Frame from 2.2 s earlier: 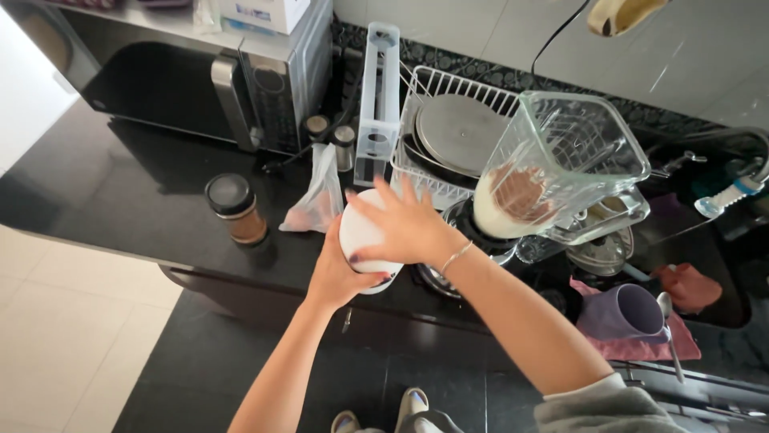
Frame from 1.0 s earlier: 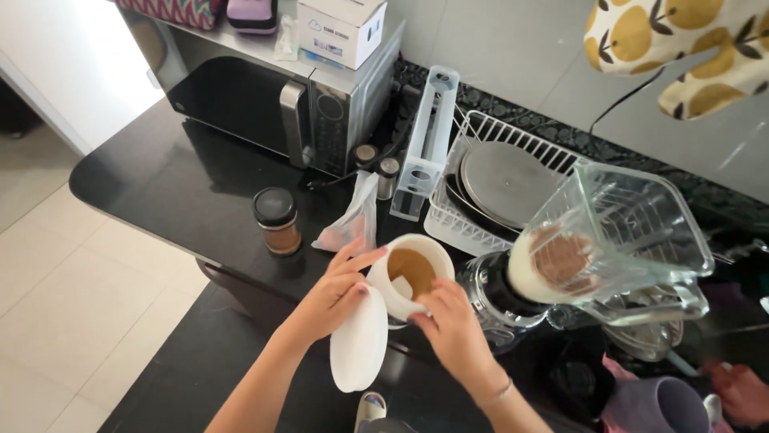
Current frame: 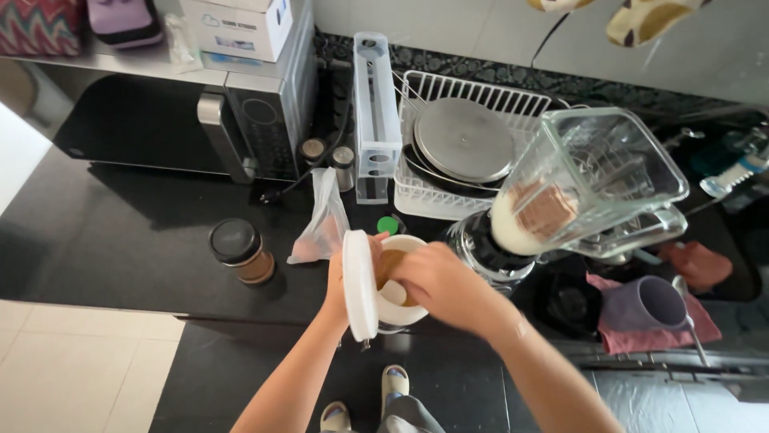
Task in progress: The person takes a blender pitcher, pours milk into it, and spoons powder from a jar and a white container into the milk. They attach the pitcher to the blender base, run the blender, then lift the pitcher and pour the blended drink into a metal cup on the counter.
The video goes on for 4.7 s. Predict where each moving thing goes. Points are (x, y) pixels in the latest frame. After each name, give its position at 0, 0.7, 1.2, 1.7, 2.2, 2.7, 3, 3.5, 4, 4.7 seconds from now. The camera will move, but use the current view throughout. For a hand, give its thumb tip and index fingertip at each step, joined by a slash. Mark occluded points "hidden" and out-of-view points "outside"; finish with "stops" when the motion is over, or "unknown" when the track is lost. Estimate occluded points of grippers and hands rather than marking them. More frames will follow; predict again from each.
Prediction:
round white container lid: (359, 285) (333, 278) (319, 270) (327, 275) (354, 284) stops
small white scoop: (393, 292) hidden hidden (407, 265) (412, 267) (617, 145) (624, 148) (628, 134) (632, 132) (623, 142)
left hand: (375, 253)/(373, 265) (369, 260)/(358, 272) (356, 256)/(353, 268) (355, 260)/(357, 268) (367, 260)/(368, 268) (360, 254)/(365, 269) (365, 255)/(365, 268) stops
right hand: (403, 287)/(392, 276) (381, 298)/(383, 299) (376, 278)/(371, 281) (443, 273)/(433, 269) (452, 276)/(442, 273) (681, 180)/(662, 167) (674, 176)/(657, 162) (666, 176)/(655, 158) (677, 166)/(666, 151) (673, 174)/(658, 161)

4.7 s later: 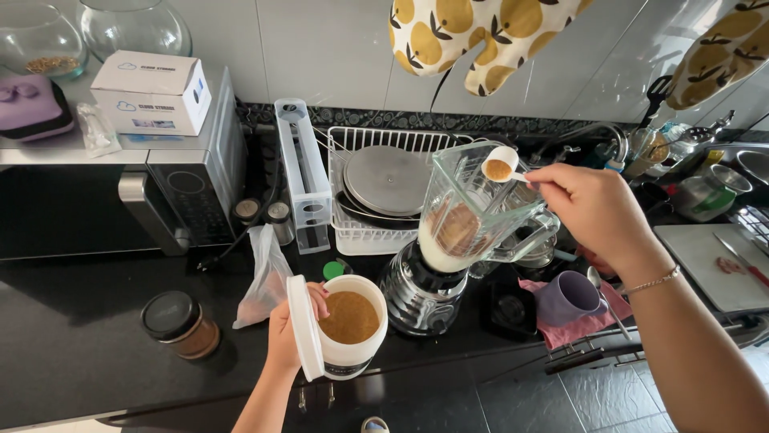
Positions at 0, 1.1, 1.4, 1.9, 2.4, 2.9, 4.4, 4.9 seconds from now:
white container with black label: (350, 328) (336, 346) (336, 346) (339, 355) (341, 352) (336, 356) (367, 323) (367, 323)
round white container lid: (304, 327) (281, 288) (347, 286) (337, 311) (345, 309) (335, 306) (374, 303) (374, 303)
small white scoop: (501, 166) (349, 321) hidden hidden hidden hidden hidden hidden
glass jar of brown powder with black lid: (181, 325) (181, 325) (181, 325) (181, 325) (181, 325) (181, 325) hidden outside
left hand: (315, 306)/(315, 320) (243, 288)/(252, 297) (313, 272)/(320, 272) (349, 369)/(314, 291) (346, 359)/(319, 289) (347, 359)/(321, 289) unknown
right hand: (542, 185)/(530, 177) (364, 306)/(361, 293) (374, 326)/(344, 243) (340, 355)/(314, 302) (355, 334)/(363, 325) (311, 334)/(324, 273) (590, 371)/(590, 362) (584, 353)/(572, 342)

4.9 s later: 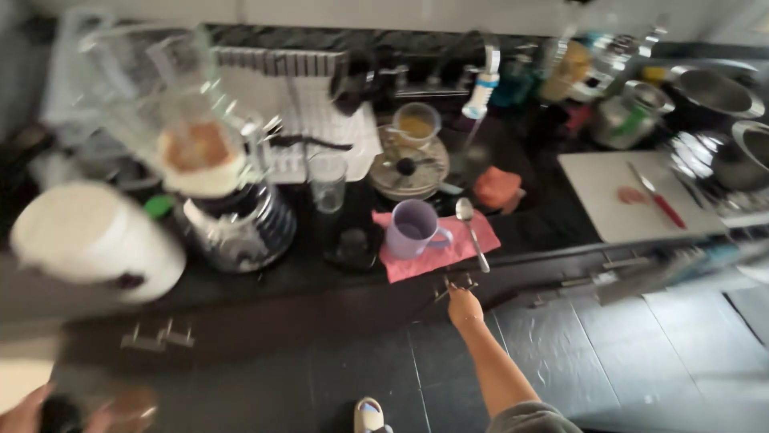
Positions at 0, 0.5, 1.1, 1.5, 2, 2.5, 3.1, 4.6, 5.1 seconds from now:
white container with black label: (111, 247) (111, 247) (111, 247) (111, 247) (111, 247) (88, 275) (207, 372) (430, 363) (423, 358)
round white container lid: (66, 226) (66, 226) (66, 226) (66, 226) (66, 226) (27, 247) (201, 331) (441, 348) (436, 348)
glass jar of brown powder with black lid: (96, 413) outside outside outside outside outside outside (351, 289) (347, 284)
dark brown cabinet door, left-hinged: (390, 303) (398, 330) (330, 381) (322, 385) stops
left hand: (86, 399)/(43, 366) outside outside outside outside outside outside (368, 291)/(356, 278) (402, 341)/(386, 310)
right hand: (453, 296)/(446, 286) (457, 320)/(455, 321) outside outside (174, 352)/(156, 320) (5, 303)/outside (215, 401)/(148, 330) (438, 375)/(430, 338) (436, 354)/(426, 337)

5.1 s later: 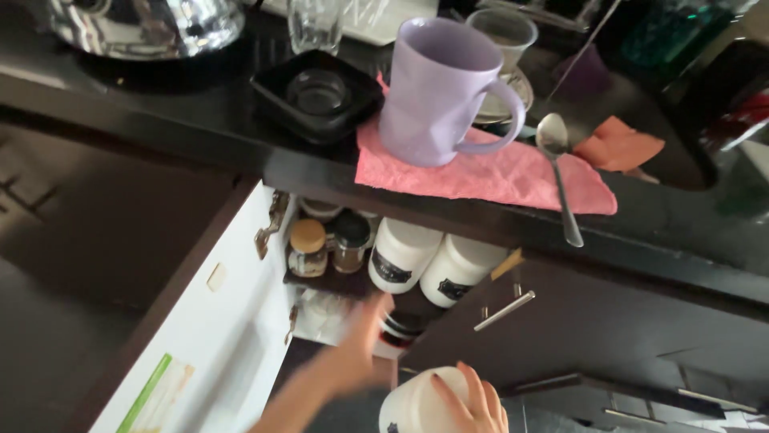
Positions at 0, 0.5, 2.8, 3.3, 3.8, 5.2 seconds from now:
white container with black label: (415, 411) (381, 420) hidden hidden hidden hidden
round white container lid: (445, 403) (383, 414) hidden hidden hidden hidden
dark brown cabinet door, left-hinged: (210, 331) (210, 331) (210, 331) (210, 331) (252, 344) (326, 244)
dark brown cabinet door, right-hinged: (469, 325) (469, 325) (469, 325) (496, 328) (626, 273) (626, 273)
left hand: (390, 361)/(384, 296) outside/(388, 374) (437, 355)/(432, 319) unknown
right hand: (440, 416)/(434, 375) (402, 427)/(391, 402) unknown

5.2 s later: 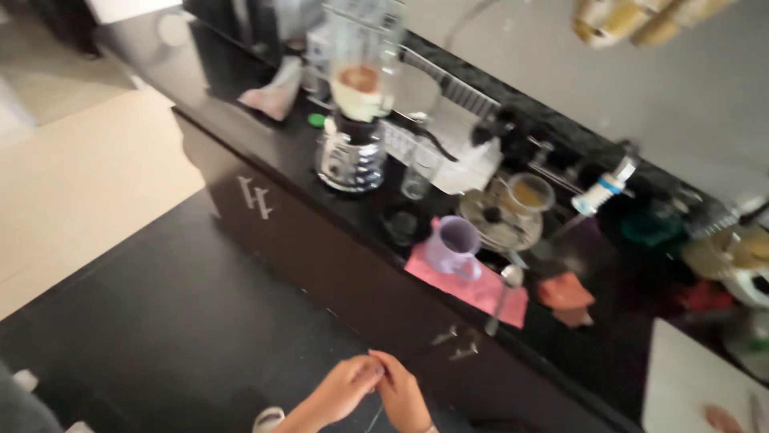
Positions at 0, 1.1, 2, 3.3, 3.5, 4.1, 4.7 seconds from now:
black square blender lid: (402, 224) (397, 233) outside (375, 29) (373, 23) stops
left hand: (379, 370)/(383, 370) (278, 192)/(272, 208) (258, 40)/(271, 42) (354, 31)/outside (351, 30)/outside (347, 30)/(392, 7) (343, 27)/(389, 8)
right hand: (381, 373)/(378, 352) (408, 219)/(420, 210) outside (386, 13)/(399, 7) (386, 9)/(398, 1) (317, 161)/(329, 161) (318, 154)/(325, 155)

